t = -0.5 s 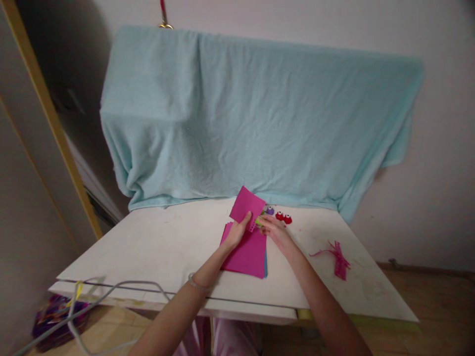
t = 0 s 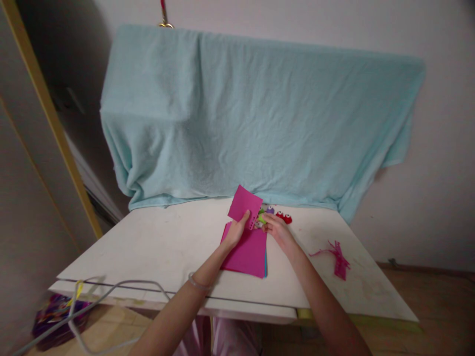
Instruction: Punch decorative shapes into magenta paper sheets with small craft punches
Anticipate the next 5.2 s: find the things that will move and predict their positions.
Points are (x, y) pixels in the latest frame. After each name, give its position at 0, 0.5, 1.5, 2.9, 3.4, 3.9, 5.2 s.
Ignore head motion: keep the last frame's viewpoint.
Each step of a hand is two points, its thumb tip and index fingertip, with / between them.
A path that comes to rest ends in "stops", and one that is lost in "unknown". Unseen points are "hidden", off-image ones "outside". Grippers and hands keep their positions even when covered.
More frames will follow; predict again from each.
lime green craft punch: (263, 219) (266, 215) (274, 215) (273, 216) (273, 216) (272, 217) (261, 219)
left hand: (248, 211)/(252, 212) (249, 210)/(251, 212) (249, 212)/(252, 225) (252, 220)/(246, 223) (253, 221)/(247, 223) unknown
right hand: (263, 217)/(261, 216) (272, 209)/(266, 215) (278, 206)/(272, 217) (277, 206)/(271, 216) (276, 206)/(270, 217) (275, 207)/(270, 217) (262, 217)/(261, 216)

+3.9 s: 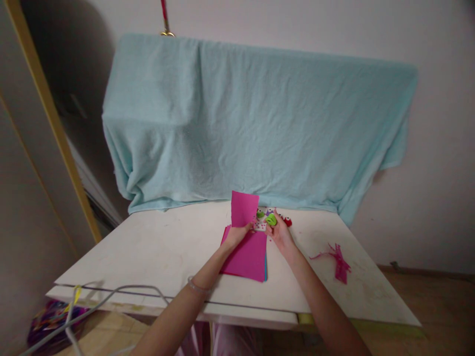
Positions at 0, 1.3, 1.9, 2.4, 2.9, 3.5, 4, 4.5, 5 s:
small magenta paper sheet: hidden (245, 206) (247, 207) (248, 207) (250, 209) (250, 209) (251, 210) stops
lime green craft punch: (272, 220) (260, 222) stops
right hand: (275, 209)/(270, 220) (262, 219)/(261, 219) (262, 219)/(261, 219) (261, 220)/(259, 221) stops

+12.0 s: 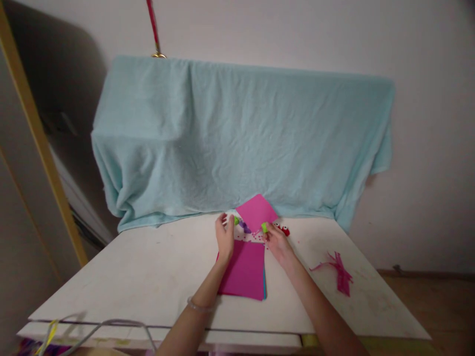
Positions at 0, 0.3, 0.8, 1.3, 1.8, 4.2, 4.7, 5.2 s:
small magenta paper sheet: (258, 213) (254, 213) (254, 214) (255, 215) (254, 214) (241, 213) stops
lime green craft punch: (265, 228) (262, 229) (259, 232) (259, 233) (259, 232) (255, 230) (260, 230) (263, 231)
left hand: (231, 218)/(228, 214) (255, 228)/(254, 236) (253, 230)/(252, 240) (255, 231)/(252, 240) (254, 231)/(253, 239) (245, 223)/(250, 227) stops
right hand: (266, 225)/(267, 226) (263, 227)/(264, 228) (261, 229)/(261, 230) (260, 230)/(260, 231) (259, 230)/(260, 232) (254, 233)/(255, 230) (264, 224)/(258, 230) (267, 222)/(260, 231)

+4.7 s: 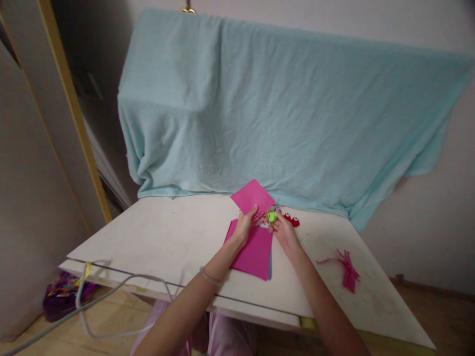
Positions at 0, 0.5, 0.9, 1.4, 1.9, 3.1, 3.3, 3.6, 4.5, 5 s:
left hand: (259, 206)/(262, 209) (259, 207)/(261, 209) (262, 209)/(264, 210) (264, 215)/(264, 213) stops

